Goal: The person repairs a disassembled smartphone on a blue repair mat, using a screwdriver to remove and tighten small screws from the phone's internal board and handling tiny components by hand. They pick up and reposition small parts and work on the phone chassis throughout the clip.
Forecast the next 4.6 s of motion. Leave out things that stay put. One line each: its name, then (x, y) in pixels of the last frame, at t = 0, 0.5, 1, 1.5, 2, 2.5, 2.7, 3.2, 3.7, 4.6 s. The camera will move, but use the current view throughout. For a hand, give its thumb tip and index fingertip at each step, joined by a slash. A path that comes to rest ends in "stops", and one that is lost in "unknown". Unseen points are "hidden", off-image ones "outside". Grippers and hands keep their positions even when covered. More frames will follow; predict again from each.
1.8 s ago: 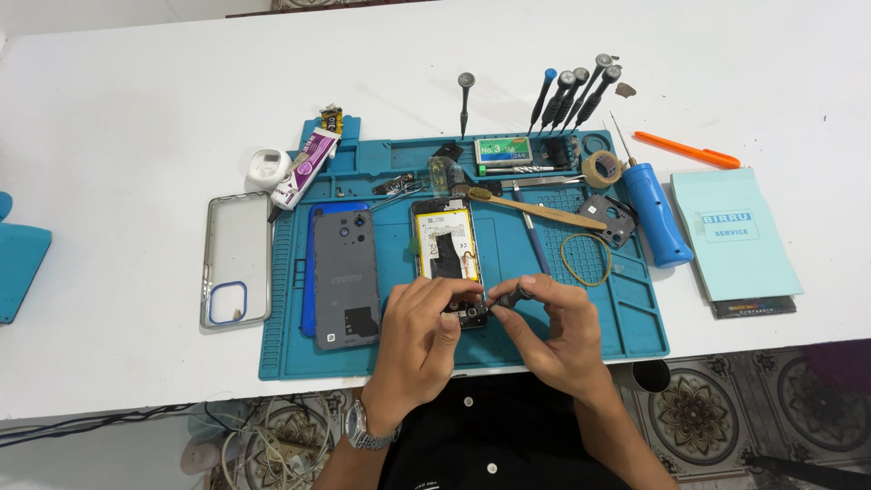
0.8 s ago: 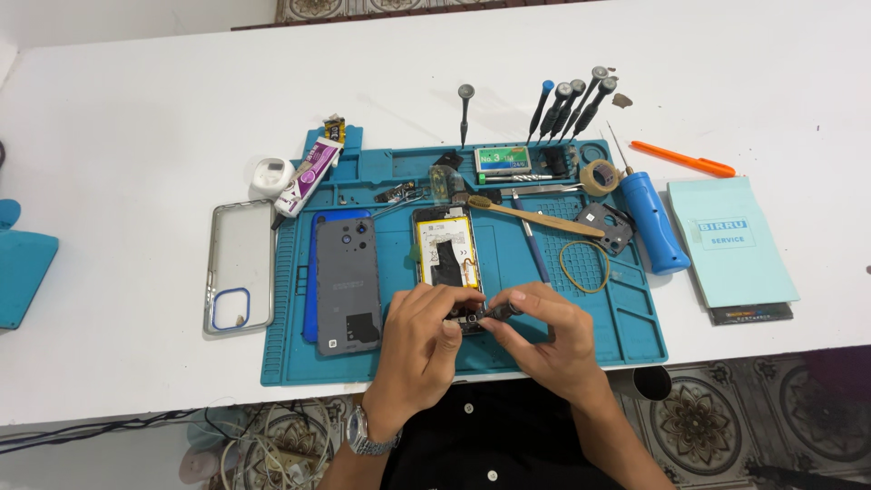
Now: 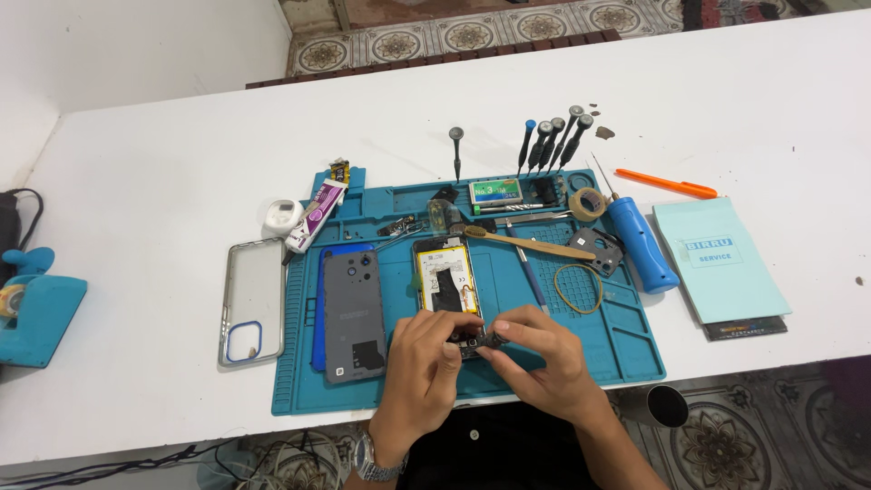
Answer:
black precision screwdriver with silver cap: (490, 339) (500, 338) (495, 346) (493, 346) (492, 360) (493, 360) (492, 361) (496, 348) (492, 350) (485, 364)
left hand: (457, 340)/(480, 325) (455, 355)/(481, 334) (450, 367)/(477, 343) (454, 363)/(478, 340) (451, 361)/(478, 339) (452, 356)/(479, 337) (452, 355)/(479, 337) (451, 357)/(478, 337) stops
right hand: (483, 353)/(498, 320) (498, 355)/(512, 316) (491, 364)/(506, 324) (491, 360)/(507, 328) (490, 378)/(505, 347) (484, 376)/(507, 345) (483, 372)/(506, 348) (480, 363)/(502, 327) (480, 368)/(494, 336) (474, 380)/(497, 351)

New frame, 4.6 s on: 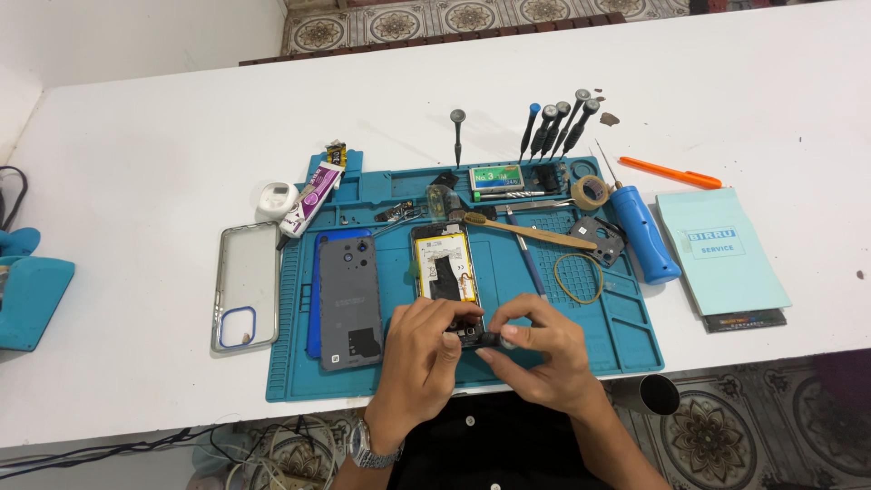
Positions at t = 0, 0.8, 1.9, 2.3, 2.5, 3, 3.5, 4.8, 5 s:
black precision screwdriver with silver cap: (491, 339) (477, 324) (478, 328) (477, 329) (478, 329) (491, 334) (494, 332) (530, 320) (515, 317)
left hand: (455, 330)/(479, 316) (453, 329)/(478, 312) (454, 330)/(476, 313) (455, 328)/(478, 313) (456, 328)/(479, 311) (446, 340)/(466, 327) (453, 350)/(446, 361) (481, 341)/(480, 328) (448, 319)/(466, 307)
right hand: (480, 355)/(504, 325) (471, 338)/(487, 304) (472, 338)/(485, 310) (471, 337)/(484, 309) (474, 340)/(486, 311) (493, 339)/(503, 321) (495, 337)/(507, 326) (566, 306)/(575, 299) (544, 304)/(552, 295)

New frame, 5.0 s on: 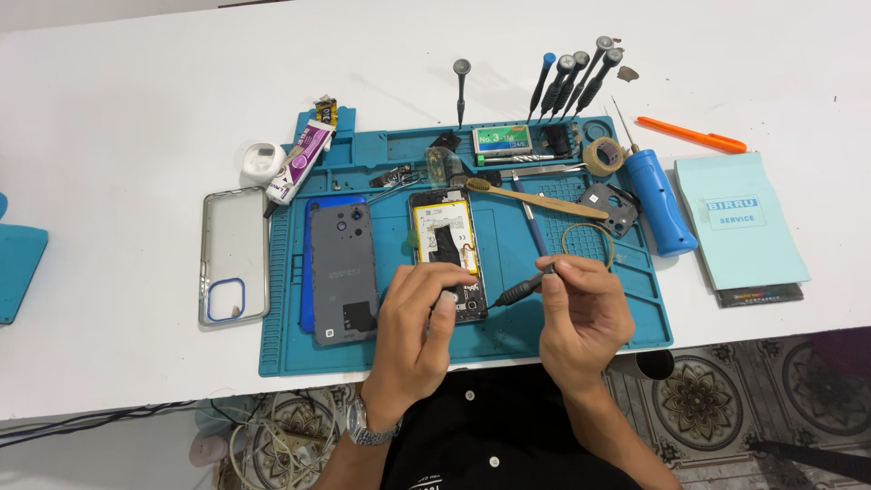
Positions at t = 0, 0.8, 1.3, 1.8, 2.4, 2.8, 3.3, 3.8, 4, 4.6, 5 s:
black precision screwdriver with silver cap: (520, 290) (519, 291) (519, 293) (522, 293) (513, 285) (508, 287) (494, 286) (498, 299) (502, 300) (498, 297) (495, 285)
left hand: (452, 295)/(470, 281) (451, 299)/(475, 291) (452, 300)/(478, 292) (452, 301)/(478, 291) (455, 300)/(478, 292) (455, 301)/(478, 291) (456, 301)/(477, 286) (470, 313)/(474, 307) (476, 327)/(478, 288) (480, 334)/(478, 251) (450, 304)/(458, 305)
right hand: (551, 278)/(560, 269) (545, 278)/(556, 272) (548, 280)/(559, 274) (550, 279)/(561, 275) (507, 290)/(541, 262) (503, 291)/(534, 267) (488, 297)/(508, 272) (499, 306)/(514, 288) (505, 307)/(523, 298) (478, 299)/(510, 308) (479, 294)/(496, 292)

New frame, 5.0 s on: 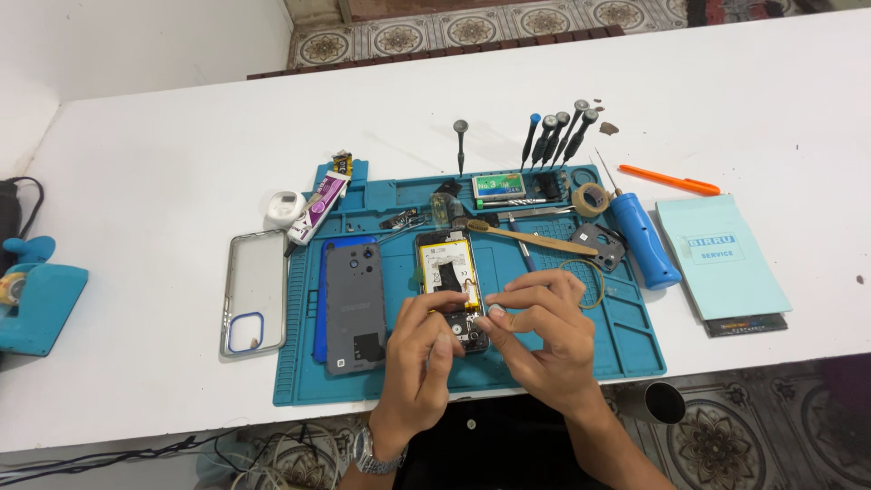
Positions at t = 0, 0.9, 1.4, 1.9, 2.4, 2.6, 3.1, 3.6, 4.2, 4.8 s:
black precision screwdriver with silver cap: (493, 314) (492, 313) (493, 312) (495, 311) (495, 307) (494, 304) (506, 293) (500, 297) (501, 301) (501, 307)
left hand: (451, 332)/(460, 336) (471, 353)/(472, 317) (486, 361)/(474, 317) (487, 354)/(465, 342) (474, 355)/(439, 378) (466, 348)/(442, 371) (450, 338)/(443, 363) (439, 322)/(449, 342) (449, 320)/(455, 335) (458, 325)/(463, 333)
right hand: (478, 323)/(493, 321) (477, 319)/(494, 320) (479, 321)/(494, 319) (480, 317)/(498, 317) (482, 316)/(499, 314) (483, 317)/(499, 296) (495, 309)/(519, 272) (489, 313)/(510, 276) (487, 316)/(511, 281) (485, 320)/(511, 292)

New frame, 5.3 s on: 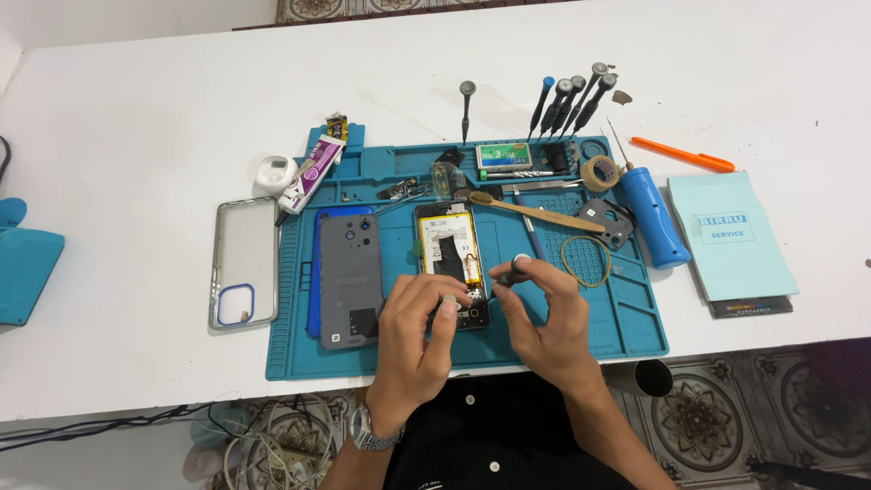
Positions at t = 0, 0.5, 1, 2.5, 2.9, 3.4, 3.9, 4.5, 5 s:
black precision screwdriver with silver cap: (508, 278) (502, 283) (497, 292) (498, 299) (499, 299) (500, 302) (503, 300) (528, 289) (529, 275)
left hand: (452, 298)/(465, 303) (466, 312)/(474, 286) (482, 331)/(476, 318) (475, 311)/(466, 317) (486, 321)/(454, 338) (456, 314)/(444, 339) (456, 311)/(443, 334) (510, 332)/(481, 306) (494, 322)/(478, 307)
right hand: (496, 290)/(522, 258) (487, 296)/(516, 268) (490, 305)/(510, 279) (498, 301)/(509, 290) (499, 300)/(510, 290) (501, 302)/(512, 296) (508, 300)/(519, 294) (529, 284)/(542, 275) (523, 277)/(534, 266)

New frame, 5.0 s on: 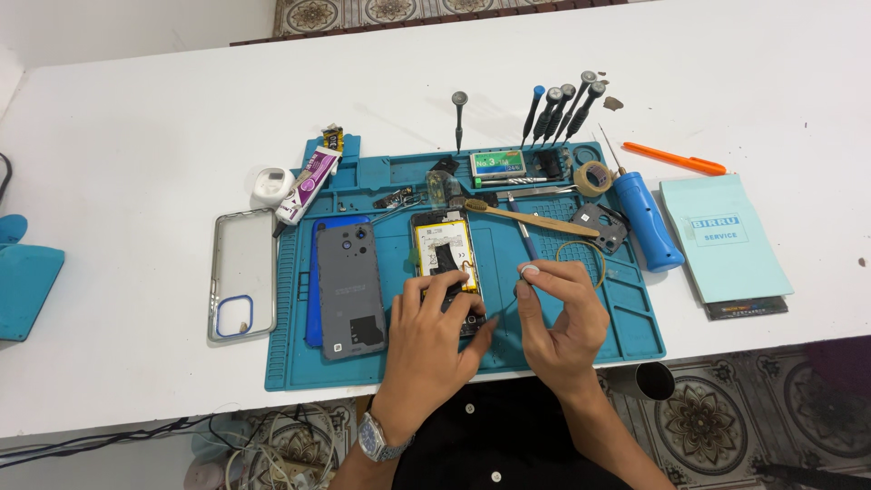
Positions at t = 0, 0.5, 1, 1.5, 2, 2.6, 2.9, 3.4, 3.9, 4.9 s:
left hand: (492, 327)/(476, 313) (483, 326)/(475, 315) (479, 318)/(475, 310) (461, 322)/(467, 310) (464, 319)/(464, 306) (467, 315)/(465, 304) stops

